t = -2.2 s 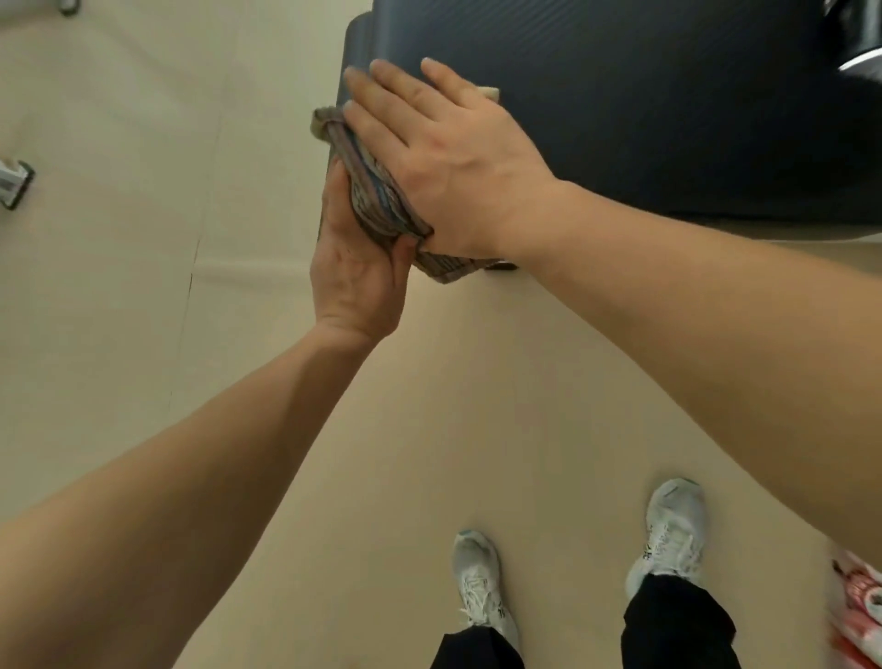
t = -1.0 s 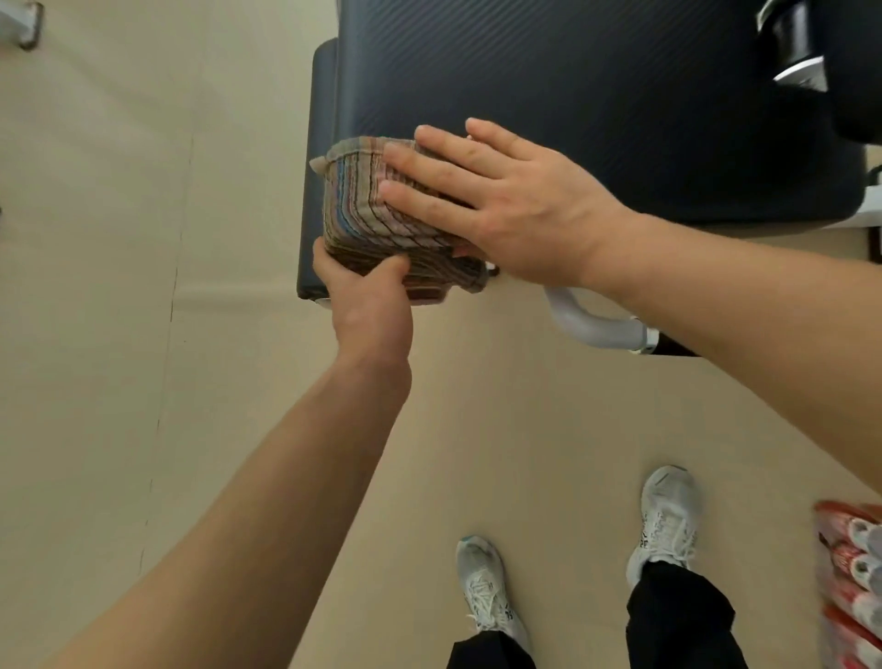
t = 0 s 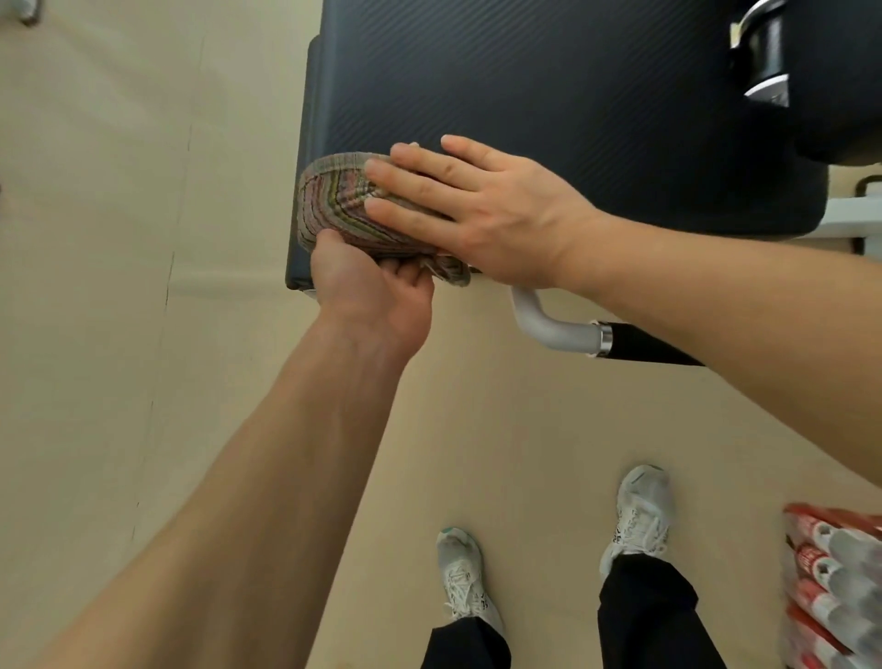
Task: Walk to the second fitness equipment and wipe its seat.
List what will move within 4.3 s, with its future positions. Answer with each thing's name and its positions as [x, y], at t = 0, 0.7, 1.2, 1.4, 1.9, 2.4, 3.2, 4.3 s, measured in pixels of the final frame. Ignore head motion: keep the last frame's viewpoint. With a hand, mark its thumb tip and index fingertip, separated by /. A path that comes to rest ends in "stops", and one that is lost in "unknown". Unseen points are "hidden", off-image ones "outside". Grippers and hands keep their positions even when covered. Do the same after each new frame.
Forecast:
striped cleaning cloth: [358, 210] [489, 190] [617, 117] [627, 73] outside outside outside outside
left hand: [357, 222]/[402, 211] [540, 201]/[549, 208] [625, 182]/[592, 123] [625, 90]/[597, 27] outside outside outside outside
right hand: [443, 218]/[387, 181] [579, 221]/[539, 161] [641, 168]/[665, 101] [640, 81]/[670, 19] outside outside outside outside

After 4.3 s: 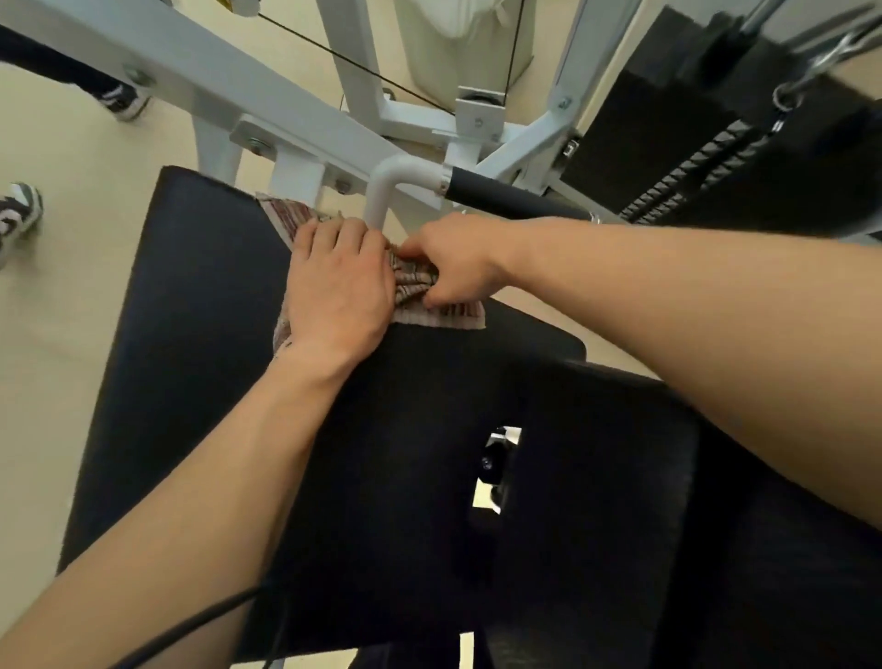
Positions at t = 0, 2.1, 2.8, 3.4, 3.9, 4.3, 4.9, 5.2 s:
striped cleaning cloth: [408, 281] [528, 351] [312, 258] [334, 277] [370, 255] [375, 344] [338, 580] [240, 647]
left hand: [380, 249]/[366, 249] [553, 304]/[543, 314] [272, 178]/[284, 179] [298, 208]/[305, 216] [346, 243]/[334, 239] [362, 401]/[348, 340] [323, 641]/[313, 564] outside/[199, 637]
right hand: [422, 299]/[402, 273] [551, 305]/[542, 323] [328, 267]/[321, 205] [357, 294]/[356, 246] [365, 284]/[393, 254] [381, 434]/[402, 368] [339, 644]/[362, 582] outside/[258, 649]

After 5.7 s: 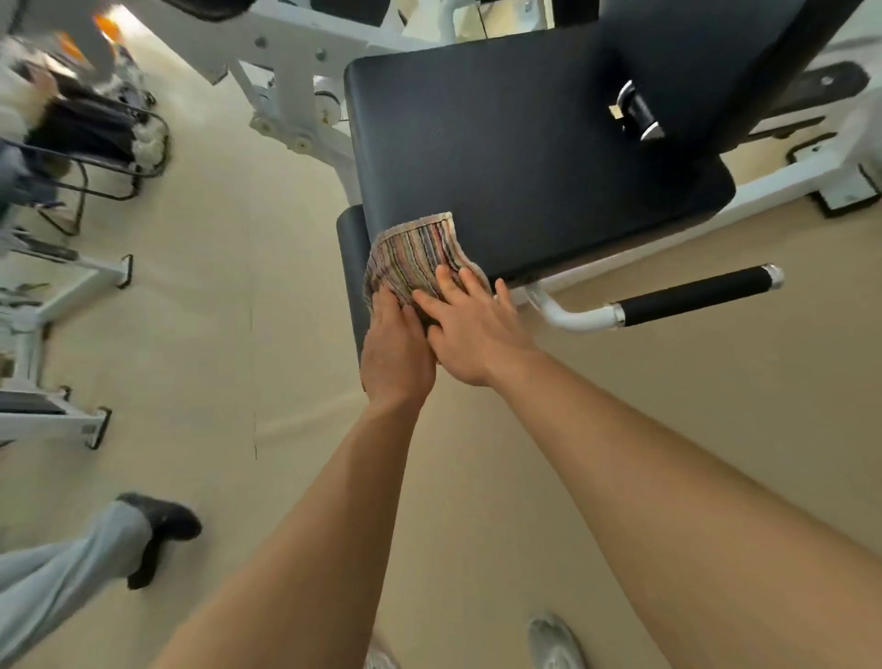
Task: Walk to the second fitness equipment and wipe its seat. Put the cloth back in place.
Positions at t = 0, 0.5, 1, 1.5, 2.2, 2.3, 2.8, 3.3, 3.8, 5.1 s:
striped cleaning cloth: [413, 262] [388, 253] [357, 163] [355, 133] [349, 115] [360, 137] [372, 258] [358, 124] [354, 141] [146, 456]
left hand: [405, 305]/[402, 297] [376, 248]/[387, 239] [361, 166]/[372, 165] [358, 145]/[354, 115] [346, 125]/[351, 107] [354, 150]/[354, 132] [373, 275]/[368, 245] [355, 137]/[351, 119] [355, 154]/[357, 134] [132, 479]/[130, 455]
right hand: [428, 316]/[414, 280] [397, 262]/[405, 216] [366, 183]/[363, 147] [352, 162]/[361, 117] [346, 144]/[352, 92] [361, 155]/[358, 108] [369, 273]/[362, 222] [357, 129]/[351, 92] [355, 150]/[355, 116] [132, 419]/[150, 430]

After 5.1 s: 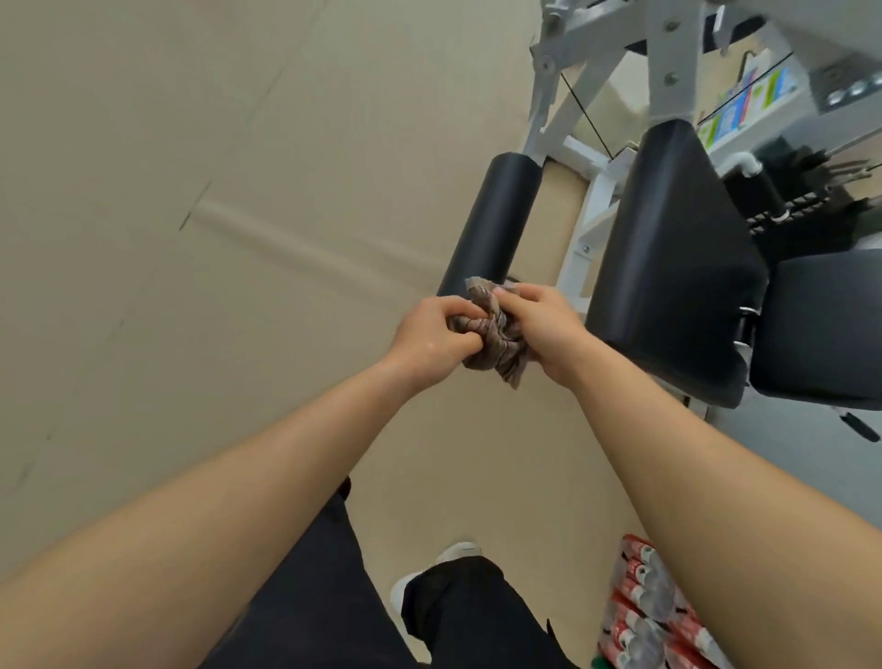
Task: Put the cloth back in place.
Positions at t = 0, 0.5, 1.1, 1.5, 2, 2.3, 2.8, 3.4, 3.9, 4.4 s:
striped cleaning cloth: [493, 331] [393, 86] outside outside outside outside outside outside outside outside
left hand: [475, 341]/[489, 323] [381, 100]/[390, 96] outside outside outside outside outside outside outside outside
right hand: [493, 288]/[480, 299] outside/[391, 16] outside outside outside outside outside outside outside outside

